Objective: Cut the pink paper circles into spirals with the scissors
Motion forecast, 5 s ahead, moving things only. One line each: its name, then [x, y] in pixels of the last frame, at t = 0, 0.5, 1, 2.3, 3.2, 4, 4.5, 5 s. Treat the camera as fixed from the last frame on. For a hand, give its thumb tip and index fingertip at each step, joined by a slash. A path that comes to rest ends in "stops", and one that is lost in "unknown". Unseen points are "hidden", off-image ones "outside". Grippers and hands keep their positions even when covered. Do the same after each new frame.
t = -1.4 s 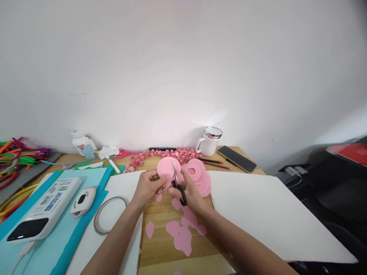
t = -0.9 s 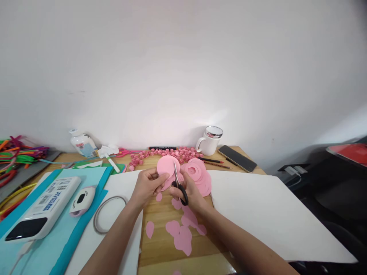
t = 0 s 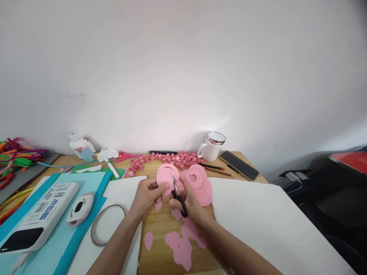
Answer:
left hand: [171, 185]/[164, 193] [169, 183]/[162, 191] [167, 179]/[161, 188] [165, 180]/[160, 187] [168, 186]/[162, 192] [167, 180]/[163, 184] [169, 186]/[161, 194] [168, 184]/[160, 194]
right hand: [167, 204]/[173, 178] [166, 203]/[171, 182] [167, 201]/[170, 181] [165, 204]/[170, 180] [165, 205]/[171, 180] [165, 203]/[169, 186] stops

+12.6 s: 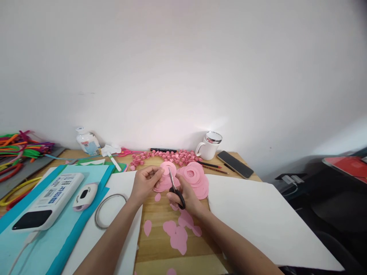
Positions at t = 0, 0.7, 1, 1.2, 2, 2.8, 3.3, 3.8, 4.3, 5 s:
black-handled scissors: [175, 189] [175, 190] [177, 187] [186, 179] [236, 164] [234, 162] [235, 160] [198, 183] [184, 186] [186, 178]
pink paper circle: [167, 170] [166, 171] [170, 171] [179, 164] [203, 174] stops
pink paper circle: [163, 186] [163, 186] [163, 186] [163, 186] [163, 186] [163, 186] [163, 186] [163, 186] [164, 180] [169, 172]
left hand: [164, 170]/[163, 174] [168, 173]/[165, 179] [167, 172]/[164, 175] [162, 172]/[160, 173] [162, 188]/[163, 184] [162, 189]/[162, 187] [165, 188]/[163, 186] [164, 184]/[163, 190] [161, 185]/[162, 192] [159, 171]/[155, 169]
right hand: [165, 197]/[168, 176] [165, 197]/[168, 175] [166, 192]/[170, 179] [175, 179]/[181, 177] [225, 164]/[231, 161] [228, 164]/[232, 157] [228, 163]/[234, 158] [189, 182]/[191, 178] [174, 189]/[175, 184] [176, 181]/[179, 172]

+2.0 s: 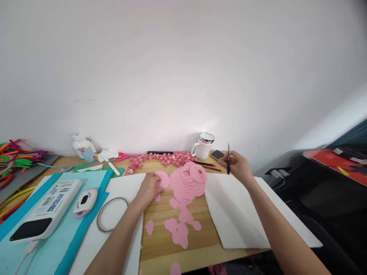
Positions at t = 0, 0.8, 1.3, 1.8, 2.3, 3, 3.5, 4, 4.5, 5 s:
black-handled scissors: [228, 160] [227, 160] [228, 158] [196, 180] [182, 184] [184, 176] [191, 173] [180, 187] stops
pink paper circle: [162, 180] [162, 180] [162, 180] [162, 180] [166, 177] [171, 167] [182, 169] [181, 160] stops
left hand: [162, 189]/[162, 185] [161, 190]/[161, 187] [164, 189]/[162, 186] [163, 184]/[163, 190] [160, 186]/[162, 193] [158, 172]/[155, 170] [175, 181]/[170, 192] [172, 175]/[171, 187] stops
right hand: [219, 162]/[224, 159] [222, 162]/[225, 156] [222, 162]/[227, 157] [187, 180]/[189, 176] [173, 188]/[174, 183] [175, 179]/[177, 172] [181, 172]/[184, 169] [173, 196]/[173, 187] [172, 195]/[175, 190] [169, 194]/[173, 191]

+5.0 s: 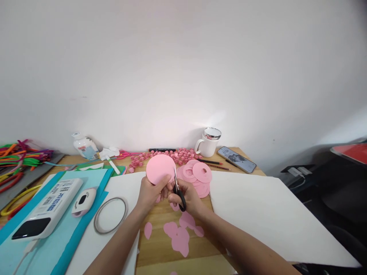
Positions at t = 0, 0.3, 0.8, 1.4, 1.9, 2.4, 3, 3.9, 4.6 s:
right hand: [166, 198]/[172, 193] [167, 200]/[173, 187] [167, 197]/[173, 189] [169, 199]/[174, 184] [169, 195]/[175, 187] stops

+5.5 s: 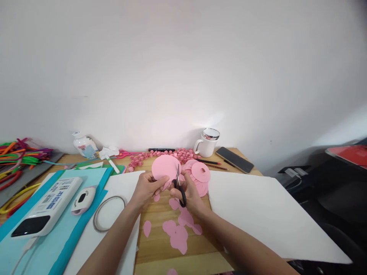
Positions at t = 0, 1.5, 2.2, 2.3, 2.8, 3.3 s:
pink paper circle: [166, 168] [164, 169] [166, 169] [166, 169] [164, 166] [159, 163]
left hand: [171, 178]/[163, 188] [170, 178]/[161, 189] [170, 179]/[162, 189] [170, 178]/[161, 190] [166, 173]/[166, 180] [165, 171]/[164, 177]
right hand: [169, 193]/[175, 174] [166, 193]/[172, 178] [169, 192]/[175, 176] [169, 191]/[175, 175] [165, 200]/[169, 180] [166, 196]/[171, 183]

